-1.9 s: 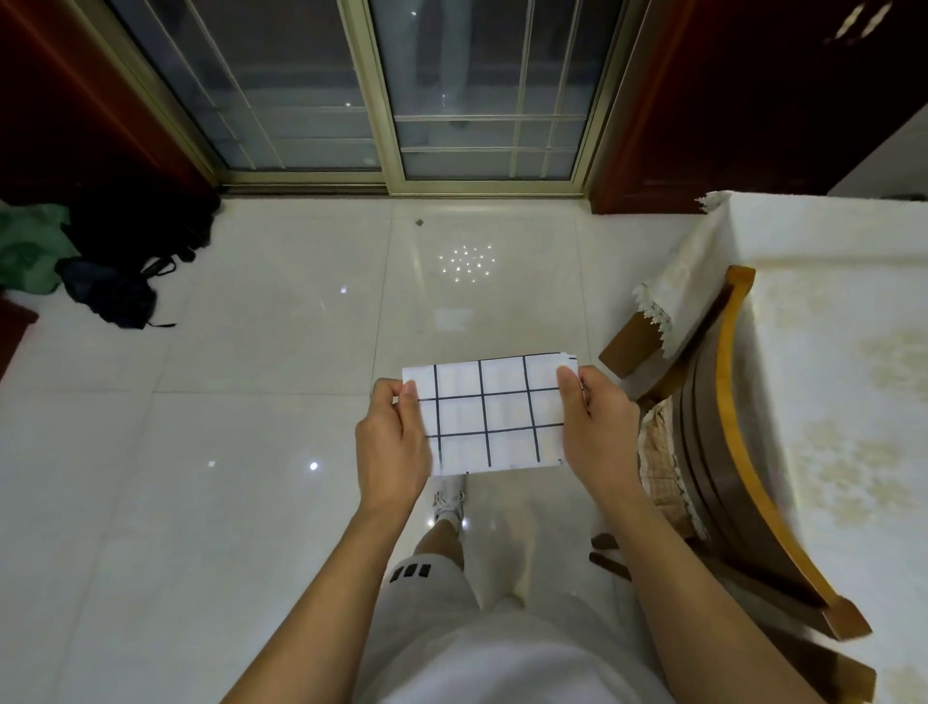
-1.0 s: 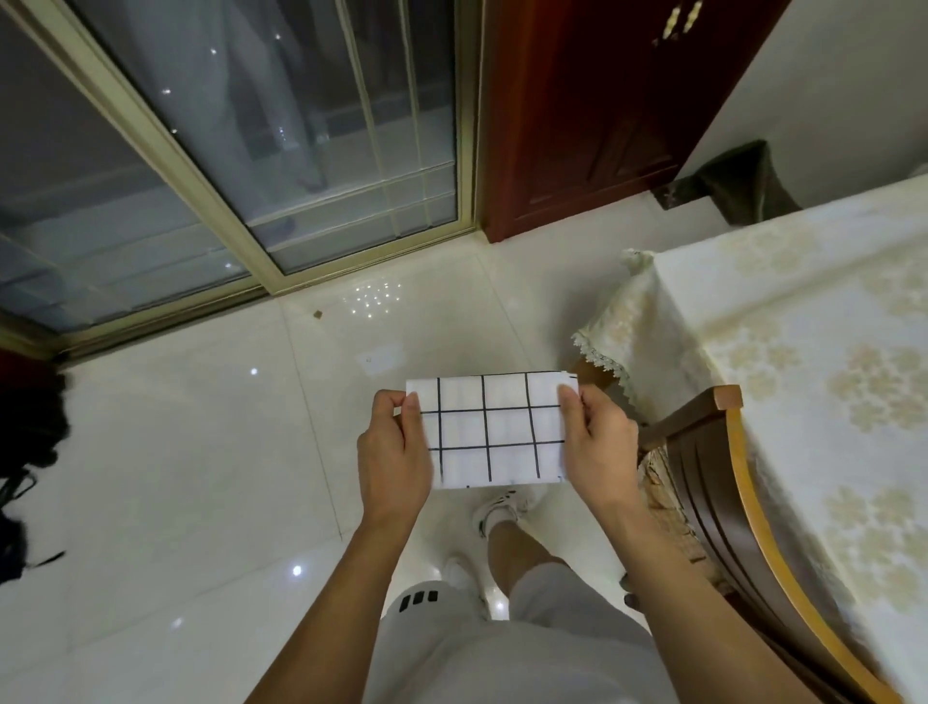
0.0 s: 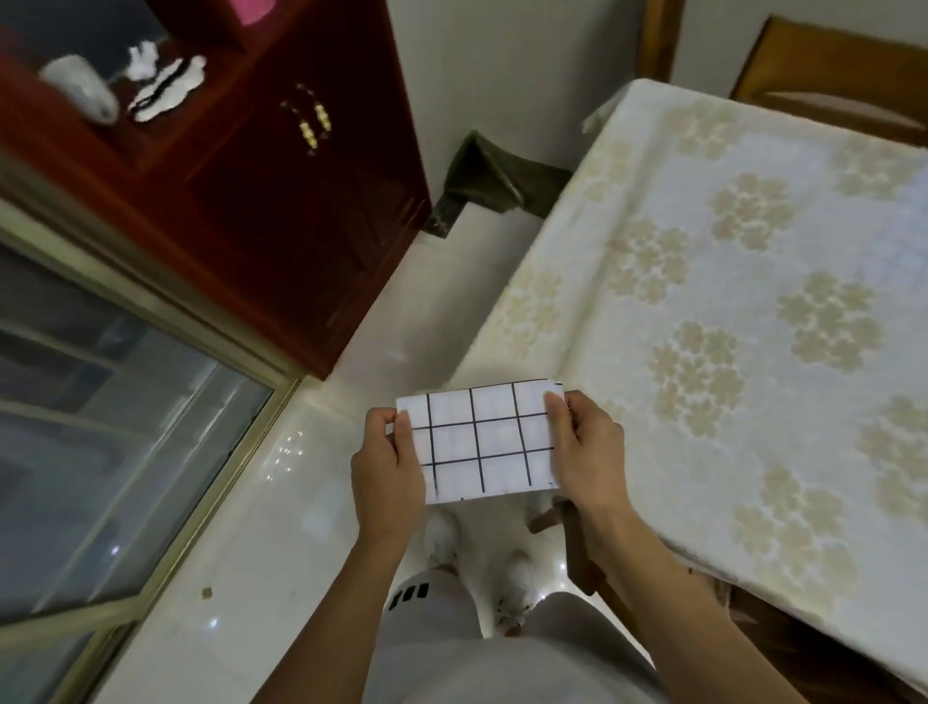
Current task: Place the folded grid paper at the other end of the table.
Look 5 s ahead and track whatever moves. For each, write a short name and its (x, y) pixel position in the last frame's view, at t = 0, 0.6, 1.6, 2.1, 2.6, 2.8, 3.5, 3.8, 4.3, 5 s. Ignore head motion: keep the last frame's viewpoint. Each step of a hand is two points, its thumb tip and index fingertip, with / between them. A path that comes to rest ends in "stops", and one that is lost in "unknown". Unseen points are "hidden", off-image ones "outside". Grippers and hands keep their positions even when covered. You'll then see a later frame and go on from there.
white grid paper: (480, 441) (553, 376) (584, 340) (585, 323) (594, 326) (594, 326) (594, 326) hidden hidden hidden
left hand: (401, 416)/(407, 426) (498, 334)/(496, 349) (545, 303)/(536, 307) (555, 295)/(556, 279) (624, 227)/(636, 189) (678, 112)/(701, 55) outside unknown
right hand: (554, 396)/(554, 432) (633, 376)/(619, 406) (652, 361)/(647, 378) (642, 359)/(656, 357) (696, 255)/(753, 215) (778, 144)/(875, 61) unknown

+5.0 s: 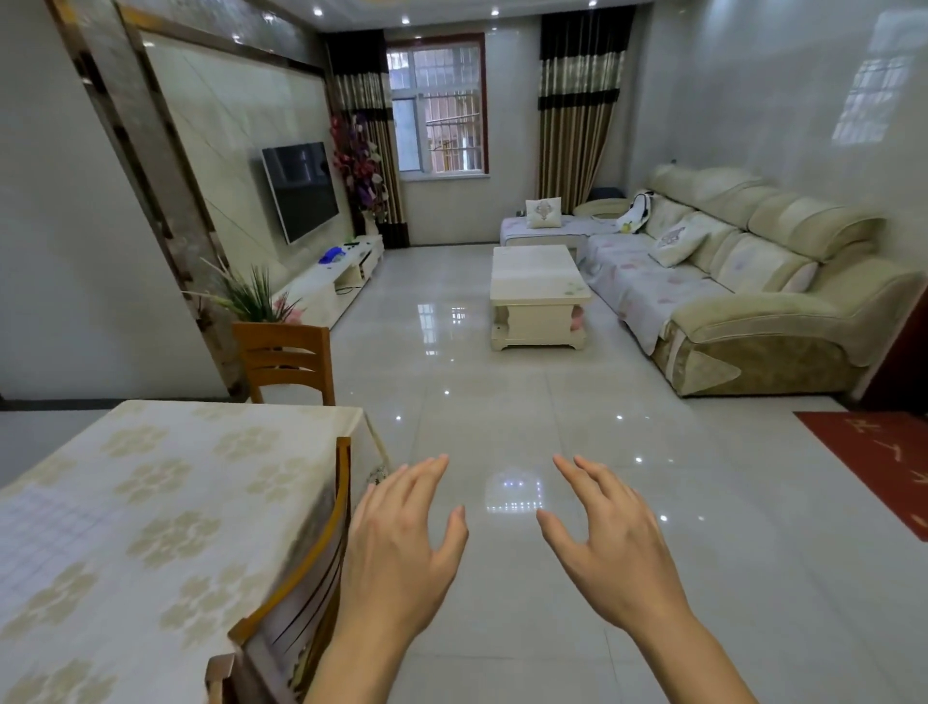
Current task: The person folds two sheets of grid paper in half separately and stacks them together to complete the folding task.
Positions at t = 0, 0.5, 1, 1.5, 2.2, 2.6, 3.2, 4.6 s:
left hand: (456, 508)/(442, 457) (454, 402)/(443, 374) (439, 341)/(434, 330) (463, 307)/(457, 297) (450, 286)/(441, 280) (405, 271)/(396, 266) (365, 266)/(356, 264) (262, 266)/(251, 270)
right hand: (549, 515)/(557, 460) (510, 407)/(520, 377) (474, 341)/(484, 324) (486, 301)/(491, 293) (464, 288)/(464, 278) (422, 270)/(422, 262) (378, 264)/(377, 259) (273, 259)/(265, 260)

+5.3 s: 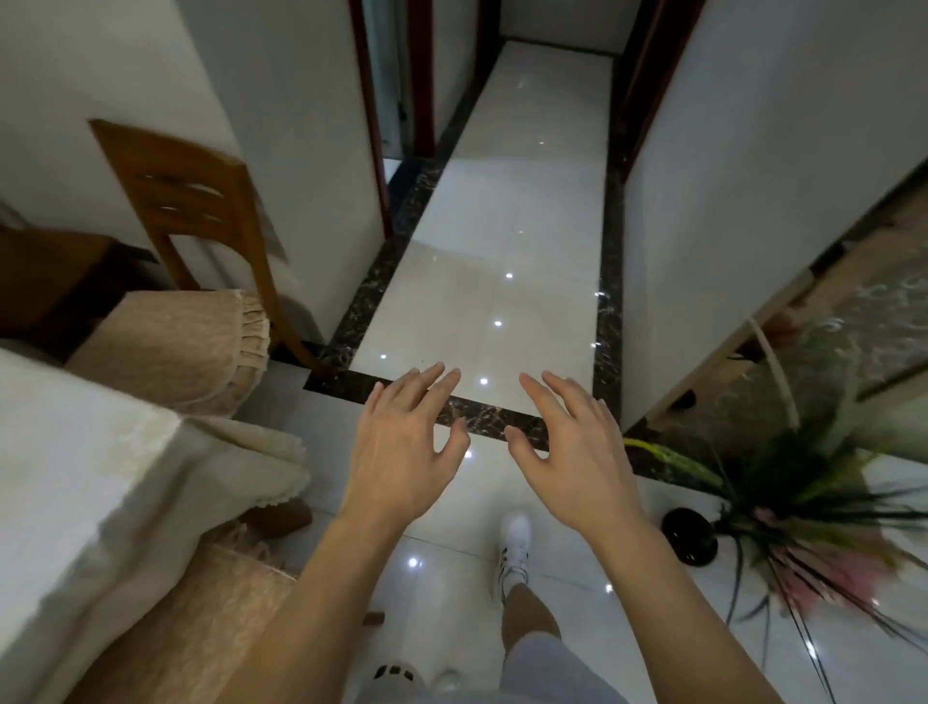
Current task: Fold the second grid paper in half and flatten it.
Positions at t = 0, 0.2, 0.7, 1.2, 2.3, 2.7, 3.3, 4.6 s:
left hand: (460, 421)/(452, 375) (421, 346)/(407, 308) (332, 269)/(307, 257) (151, 345)/(115, 339) outside outside outside outside
right hand: (512, 427)/(526, 378) (471, 348)/(477, 308) (384, 242)/(373, 214) (198, 301)/(171, 276) outside outside outside outside

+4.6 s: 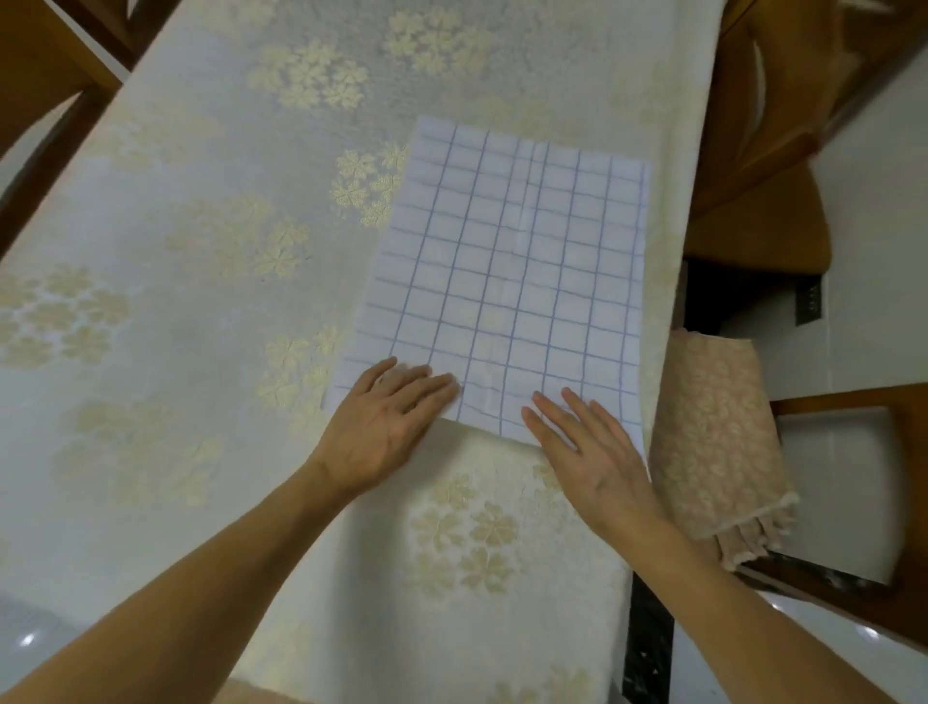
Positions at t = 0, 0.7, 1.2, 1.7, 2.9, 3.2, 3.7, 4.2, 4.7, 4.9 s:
white grid paper: (508, 283) (497, 530) (474, 505) (465, 470) (456, 457) (459, 454) (463, 453) (459, 455) (460, 481) (463, 485)
left hand: (427, 410)/(449, 384) outside (401, 584)/(413, 535) (358, 403)/(369, 372) (456, 503)/(434, 447) (438, 517)/(411, 461) (406, 537)/(375, 483) (437, 526)/(431, 462) (540, 412)/(577, 390) (566, 392)/(595, 383)
right hand: (580, 450)/(537, 404) (675, 702)/(615, 659) (661, 533)/(582, 476) (520, 378)/(487, 340) (464, 469)/(476, 404) (486, 479)/(503, 411) (529, 483)/(553, 417) (551, 493)/(570, 427) (604, 484)/(621, 437) (598, 469)/(616, 427)

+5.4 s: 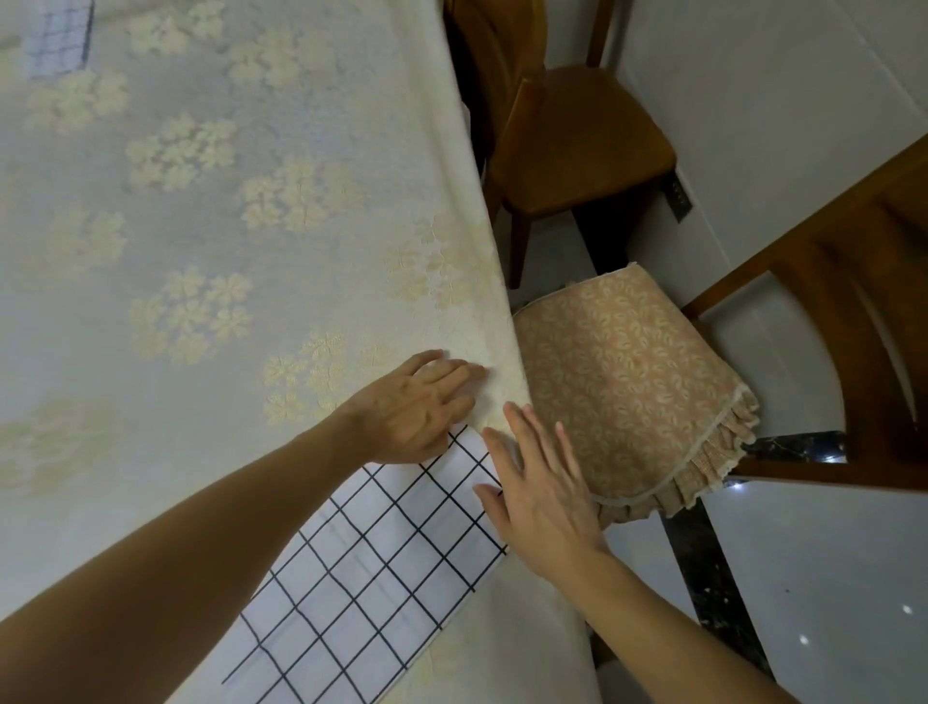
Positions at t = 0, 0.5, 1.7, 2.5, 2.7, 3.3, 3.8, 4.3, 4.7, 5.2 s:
white grid paper: (370, 566) (370, 563) (379, 550) (353, 602) (360, 595) (352, 609) (353, 603) (353, 607) (362, 596) (360, 598)
left hand: (449, 428)/(455, 406) (450, 430)/(450, 414) (399, 405)/(421, 388) (253, 644)/(311, 581) (248, 674)/(306, 600) (349, 558)/(352, 493) (351, 536)/(314, 469) (343, 586)/(293, 522) (376, 614)/(316, 558) (246, 619)/(215, 580)
right hand: (484, 482)/(496, 436) (480, 476)/(494, 441) (470, 435)/(459, 413) outside/(355, 639) outside/(344, 691) (375, 589)/(388, 510) (372, 595)/(392, 506) (376, 620)/(400, 520) (392, 624)/(405, 529) (353, 509)/(325, 475)

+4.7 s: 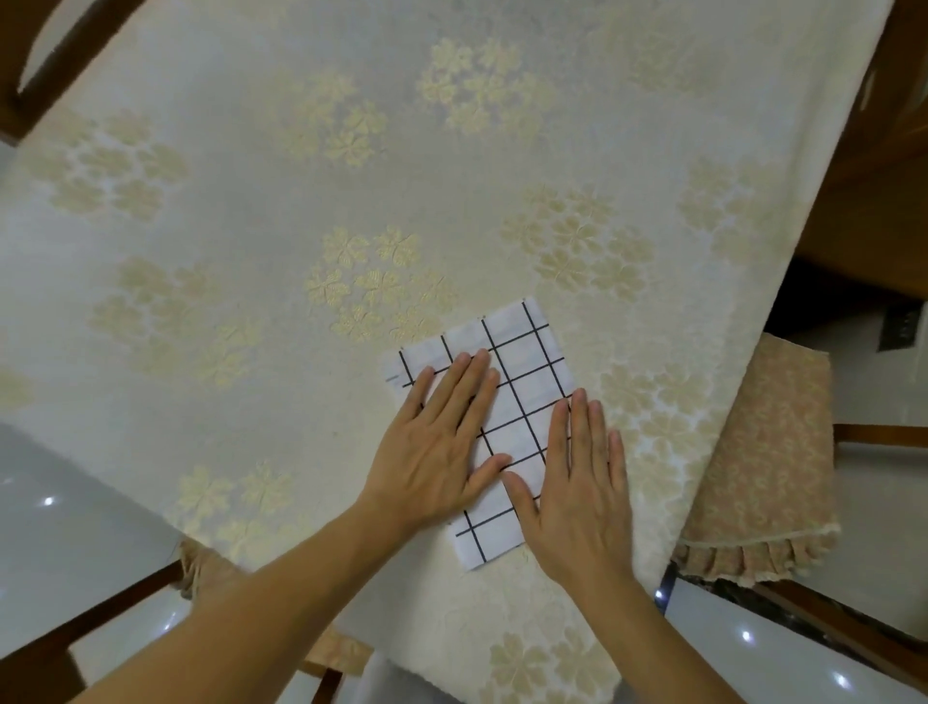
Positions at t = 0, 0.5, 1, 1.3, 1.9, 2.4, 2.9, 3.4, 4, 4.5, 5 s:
white grid paper: (500, 431) (508, 431) (504, 426) (505, 427) (487, 389) (494, 402) (492, 413) stops
left hand: (506, 454)/(485, 373) (415, 374)/(399, 326) (432, 364)/(410, 323) (443, 356)/(425, 329) (433, 316)/(429, 290) (459, 433)/(464, 408) (477, 491)/(474, 467) (480, 430)/(444, 373) (466, 423)/(423, 366) (454, 425)/(406, 368) (395, 445)/(381, 451)
right hand: (512, 471)/(569, 409) (548, 358)/(543, 313) (490, 339)/(491, 315) (483, 329)/(490, 317) (480, 303)/(464, 299) (543, 425)/(507, 393) (548, 471)/(519, 437) (494, 420)/(494, 346) (496, 418)/(503, 338) (515, 411)/(537, 330) (569, 381)/(581, 382)

